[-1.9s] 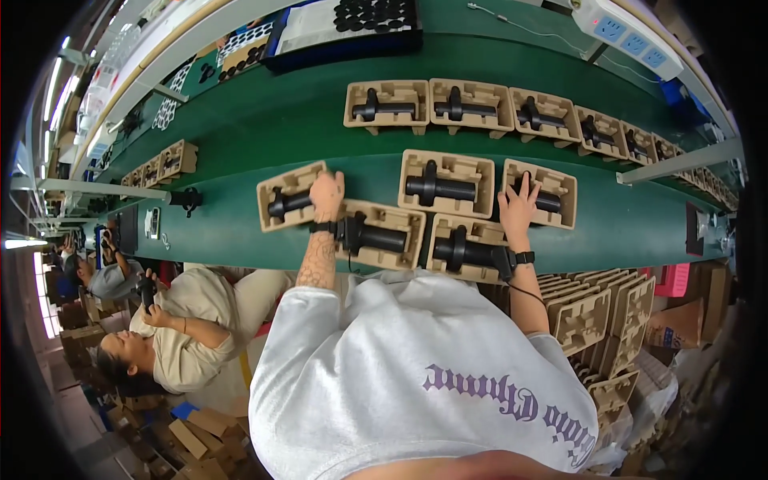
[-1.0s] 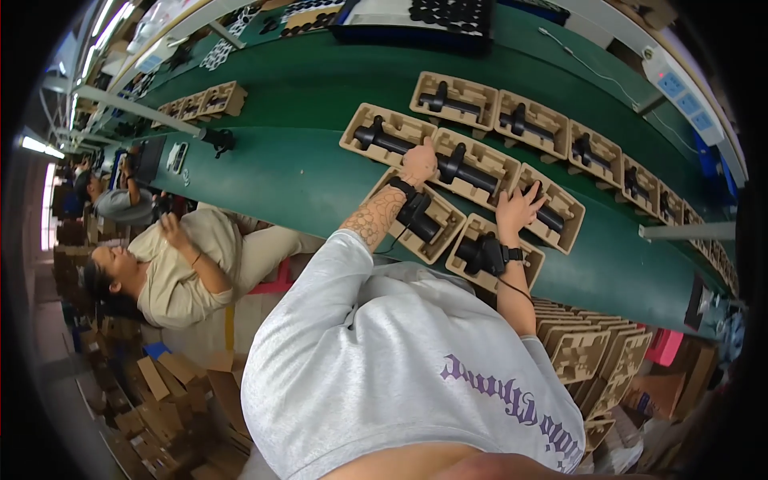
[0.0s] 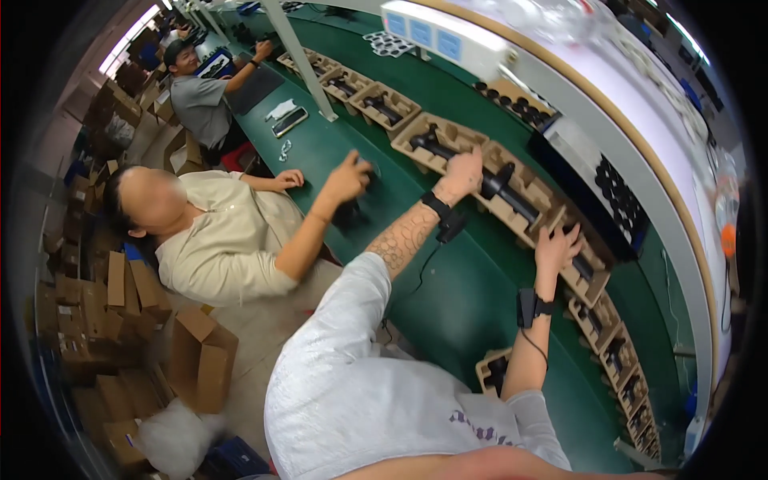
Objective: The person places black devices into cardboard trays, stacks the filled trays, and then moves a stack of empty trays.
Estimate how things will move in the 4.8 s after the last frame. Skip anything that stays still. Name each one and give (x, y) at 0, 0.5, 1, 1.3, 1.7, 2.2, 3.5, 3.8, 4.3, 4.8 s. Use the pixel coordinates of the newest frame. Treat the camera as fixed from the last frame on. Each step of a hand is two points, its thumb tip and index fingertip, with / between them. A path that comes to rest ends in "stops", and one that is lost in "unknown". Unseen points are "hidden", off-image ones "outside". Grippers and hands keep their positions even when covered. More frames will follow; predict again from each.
cardboard tray with black device: (437, 144) (438, 156) (439, 153) (446, 158) (469, 162) (458, 164) (475, 179) (474, 180) (475, 181) (496, 204)
cardboard tray with black device: (514, 194) (499, 209) (500, 211) (499, 209) (524, 218) (515, 217) (529, 230) (532, 233) (533, 236) (546, 254)
cardboard tray with black device: (578, 260) (548, 254) (555, 259) (556, 263) (574, 276) (568, 274) (573, 288) (572, 290) (572, 293) (584, 312)
left hand: (476, 173)/(475, 154) (476, 189)/(474, 172) (475, 185)/(464, 169) (475, 186)/(469, 167) (469, 190)/(472, 174) (480, 196)/(476, 185) (497, 212)/(492, 204) (498, 213)/(496, 207) (504, 213)/(500, 211) (495, 341)/(489, 332)
right hand: (545, 230)/(556, 230) (525, 242)/(534, 242) (520, 242)/(532, 239) (515, 239)/(532, 235) (577, 277)/(588, 272) (575, 294)/(589, 285) (565, 316)/(579, 305) (568, 322)/(574, 318) (571, 328)/(577, 324) (537, 403)/(547, 402)

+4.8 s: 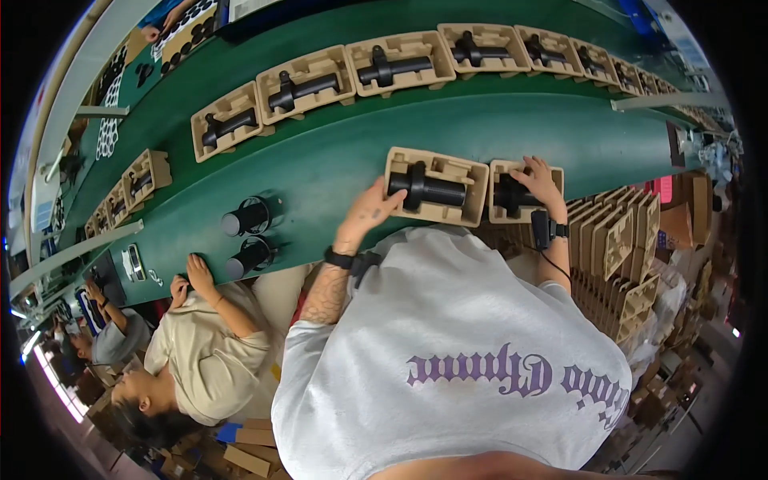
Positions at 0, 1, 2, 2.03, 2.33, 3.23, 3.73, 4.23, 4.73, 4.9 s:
cardboard tray with black device: (436, 187) (392, 188) (311, 172) (303, 167) (164, 131) (197, 139) (201, 141) (195, 126) stops
cardboard tray with black device: (523, 192) (489, 173) (490, 146) (492, 147) (498, 143) (494, 152) (485, 148) (447, 148) (420, 150) (420, 147)
left hand: (394, 183)/(385, 183) (417, 200)/(429, 205) (372, 176)/(361, 162) (365, 174)/(354, 160) (216, 107)/(205, 102) (222, 110)/(222, 123) (234, 124)/(218, 118) (337, 229)/(346, 192) (366, 239)/(370, 213) (358, 221)/(363, 202)
right hand: (514, 170)/(524, 158) (518, 152)/(514, 149) (531, 144)/(531, 136) (533, 145)/(534, 136) (539, 142)/(543, 138) (533, 153)/(534, 144) (525, 149)/(524, 142) (481, 144)/(479, 140) (466, 152)/(463, 149) (465, 150)/(462, 147)

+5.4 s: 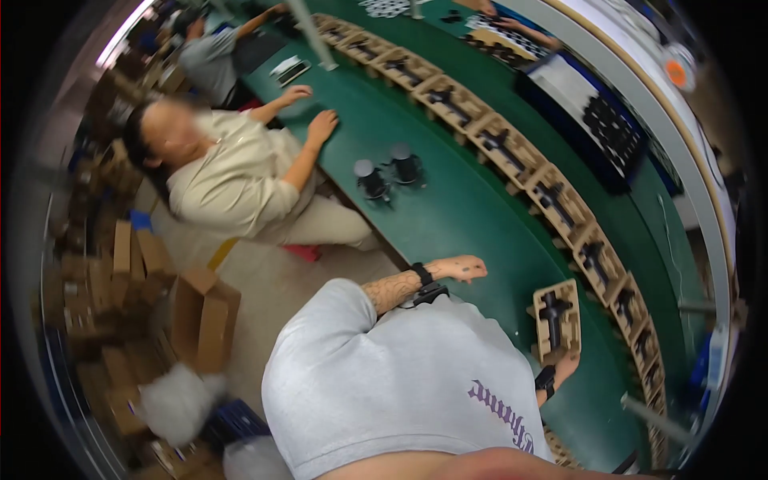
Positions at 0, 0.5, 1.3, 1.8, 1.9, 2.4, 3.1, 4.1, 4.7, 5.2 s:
cardboard tray with black device: (557, 322) (542, 303) (615, 384) (627, 413) stops
tall stack of empty trays: hidden hidden (542, 472) (542, 472) (542, 472) (543, 447) (556, 452) (556, 452) (528, 472) (549, 455)
short stack of empty trays: hidden hidden hidden hidden hidden hidden (513, 464) (462, 472) outside outside
left hand: (486, 269)/(483, 269) (520, 290)/(514, 290) (599, 370)/(600, 367) (611, 410)/(609, 400) (596, 427)/(591, 419) (550, 433)/(556, 424) (565, 422)/(571, 417) (521, 380)/(546, 377) (522, 474)/(530, 474) (545, 453)/(553, 458)
right hand: (568, 347)/(575, 346) (568, 318)/(572, 317) (499, 415)/(500, 407) (465, 468)/(468, 465) outside (520, 470)/(525, 469) (421, 424)/(416, 418) (407, 437)/(410, 434) (422, 468)/(425, 465) outside

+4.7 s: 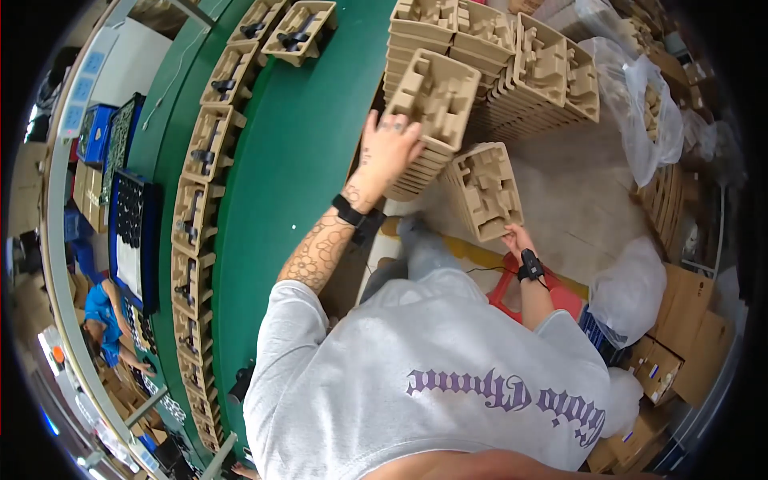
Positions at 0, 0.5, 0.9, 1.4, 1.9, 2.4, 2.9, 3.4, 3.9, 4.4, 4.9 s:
tall stack of empty trays: (430, 108) (388, 101) (392, 98) (390, 119) (374, 136) stops
short stack of empty trays: (486, 192) (532, 210) (579, 29) (251, 28) (277, 143) (268, 160) (283, 141) (288, 128) (288, 128) (289, 126) (278, 126)
empty cardboard tray: hidden hidden hidden hidden hidden hidden (224, 245) (209, 265) (235, 323) (219, 323) (213, 337)
left hand: (418, 141)/(412, 128) (368, 139)/(369, 118) (372, 138)/(371, 117) (365, 165)/(368, 142) (264, 191)/(251, 193) (246, 191)/(255, 191) (220, 244)/(227, 241) (219, 258)/(227, 257) (234, 281)/(230, 288) (230, 280)/(206, 281) (240, 153)/(242, 162)
right hand: (506, 223)/(504, 219) (576, 254)/(573, 249) unknown

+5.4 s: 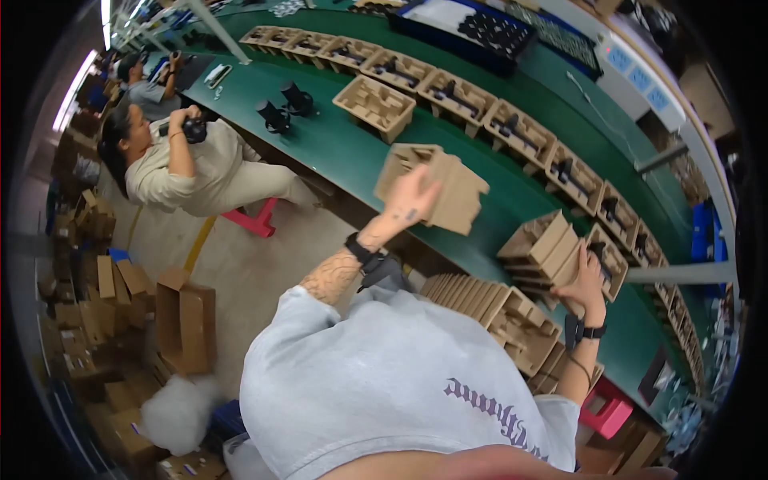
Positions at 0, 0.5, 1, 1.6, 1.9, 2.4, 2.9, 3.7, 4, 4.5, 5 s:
short stack of empty trays: (547, 254) (544, 243) (544, 243) (544, 243) (544, 243) (544, 243) (544, 243) (547, 256) (546, 254) (528, 243) (553, 258)
empty cardboard tray: (410, 180) (414, 185) (377, 166) (288, 130) (328, 144) (334, 131) (329, 125) stops
empty cardboard tray: (454, 196) (448, 191) (410, 176) (427, 158) (416, 164) (434, 133) (414, 124) stops
empty cardboard tray: hidden hidden hidden hidden hidden hidden hidden (408, 182) (384, 165) stops
left hand: (438, 182)/(430, 174) (418, 183)/(420, 174) (365, 155)/(365, 154) (315, 136)/(311, 131) (357, 165)/(355, 161) (367, 148)/(362, 144) (434, 160)/(435, 158) (430, 204)/(421, 203) (446, 198)/(436, 186) (526, 219)/(527, 217) (546, 193)/(543, 192)
right hand: (557, 292)/(584, 237) (457, 236)/(441, 167) (413, 215)/(412, 153) (443, 189)/(476, 146) (450, 200)/(460, 160) (445, 176)/(447, 169) (486, 204)/(492, 166) (553, 230)/(568, 226) (552, 226)/(560, 228) (516, 277)/(555, 234) (543, 288)/(579, 248)

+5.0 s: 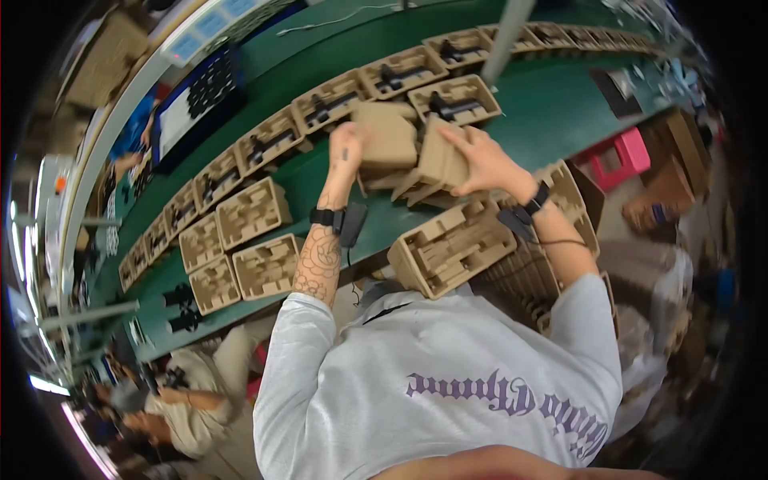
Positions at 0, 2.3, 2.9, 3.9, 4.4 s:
tall stack of empty trays: (454, 246) (454, 246) (454, 246) (514, 267) (500, 271)
empty cardboard tray: (384, 142) (311, 166) stops
left hand: (372, 131)/(372, 132) (361, 276)/(359, 265) (320, 335)/(319, 324) outside outside
right hand: (463, 189)/(446, 128) (513, 245)/(497, 212) (494, 323)/(505, 307) (514, 315)/(501, 310) (488, 308)/(477, 300)

